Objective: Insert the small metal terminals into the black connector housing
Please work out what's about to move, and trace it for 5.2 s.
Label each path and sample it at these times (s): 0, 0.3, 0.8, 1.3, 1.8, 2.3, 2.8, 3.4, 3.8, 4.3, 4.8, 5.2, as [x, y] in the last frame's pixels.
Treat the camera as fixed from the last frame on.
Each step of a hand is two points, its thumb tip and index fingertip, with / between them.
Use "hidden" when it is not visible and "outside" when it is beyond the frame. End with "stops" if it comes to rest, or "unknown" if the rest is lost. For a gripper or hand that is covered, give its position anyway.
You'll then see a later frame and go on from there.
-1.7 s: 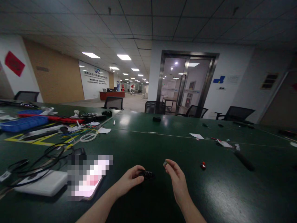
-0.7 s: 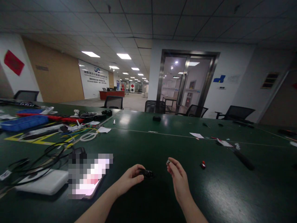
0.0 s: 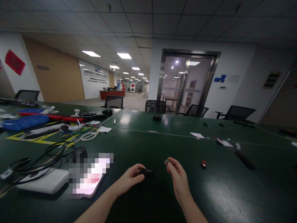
small metal terminal piece: [166, 163] [165, 162] [156, 167] [149, 175] [149, 176] [149, 174] [150, 173] [149, 177] stops
right hand: [169, 163]/[168, 158] [167, 163]/[166, 159] [158, 170]/[157, 165] [152, 178]/[150, 174] [152, 184]/[150, 173] [152, 181]/[150, 170] [154, 177]/[152, 170] [154, 182]/[152, 171] [155, 182]/[153, 171] [154, 182]/[152, 173] [154, 182]/[151, 174] [152, 182]/[150, 175]

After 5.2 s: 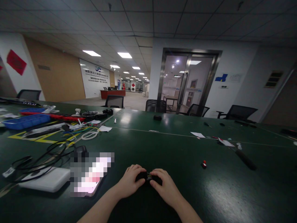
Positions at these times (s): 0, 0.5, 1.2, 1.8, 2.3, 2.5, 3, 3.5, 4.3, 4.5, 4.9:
small metal terminal piece: [149, 177] [149, 177] [161, 164] [176, 155] [179, 155] [180, 155] [178, 156] [166, 160] [150, 178] stops
right hand: [152, 182]/[150, 174] [152, 182]/[149, 177] [163, 166]/[162, 160] [176, 158]/[177, 153] [180, 158]/[181, 153] [182, 157]/[181, 154] [179, 158]/[179, 155] [167, 163]/[167, 158] [154, 180]/[150, 176] [153, 182]/[150, 176] [155, 184]/[152, 170]

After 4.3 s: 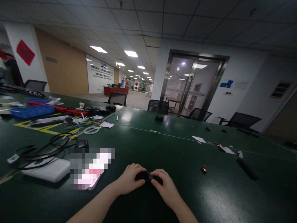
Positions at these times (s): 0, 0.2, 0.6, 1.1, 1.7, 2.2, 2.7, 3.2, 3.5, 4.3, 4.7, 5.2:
small metal terminal piece: [150, 177] [150, 178] [151, 177] [150, 174] [150, 173] [150, 173] [151, 175] [151, 175] [151, 174] [166, 162] [175, 160] [180, 159]
left hand: [144, 182]/[148, 172] [144, 182]/[148, 172] [144, 181]/[148, 172] [145, 183]/[148, 168] [147, 179]/[148, 172] [148, 174]/[149, 171] stops
right hand: [154, 180]/[150, 176] [153, 182]/[150, 176] [155, 184]/[153, 170] [155, 180]/[152, 171] [154, 179]/[152, 171] [154, 178]/[152, 170] [153, 179]/[151, 171] [153, 177]/[150, 175] [153, 176]/[151, 173] [167, 165]/[166, 160] [177, 162]/[176, 157] [183, 160]/[181, 157]

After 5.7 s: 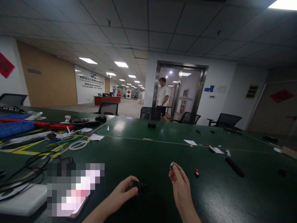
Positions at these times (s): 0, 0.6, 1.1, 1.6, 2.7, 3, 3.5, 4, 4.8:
small metal terminal piece: [172, 165] [167, 167] [157, 171] [142, 186] [143, 188] [143, 189] stops
left hand: [138, 189]/[140, 185] [138, 189]/[140, 184] [138, 192]/[140, 184] [138, 192]/[140, 184] [138, 194]/[140, 182] stops
right hand: [174, 166]/[172, 164] [170, 168]/[169, 164] [158, 174]/[158, 168] [145, 188]/[143, 183] [145, 195]/[144, 182] [146, 195]/[143, 184] [146, 195]/[143, 188] stops

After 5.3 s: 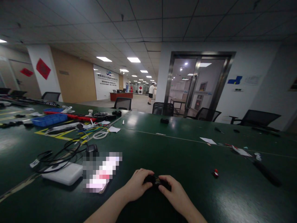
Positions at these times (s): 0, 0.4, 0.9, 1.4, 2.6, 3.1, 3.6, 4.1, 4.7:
small metal terminal piece: [158, 181] [157, 181] [157, 181] [157, 181] [179, 163] [183, 162] [183, 162] stops
right hand: [160, 186]/[158, 178] [160, 186]/[157, 179] [160, 186]/[157, 182] [159, 185]/[157, 182] [180, 165]/[180, 161] [185, 164]/[184, 161] [184, 164]/[184, 161] stops

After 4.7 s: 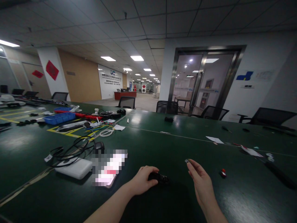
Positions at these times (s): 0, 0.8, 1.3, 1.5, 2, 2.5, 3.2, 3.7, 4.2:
small metal terminal piece: [187, 161] [166, 174] [162, 180] stops
right hand: [188, 163]/[189, 160] [169, 175]/[167, 170] [165, 182]/[162, 178] [166, 183]/[163, 179] [166, 184]/[162, 181] [166, 186]/[162, 182] [167, 187]/[165, 175] stops

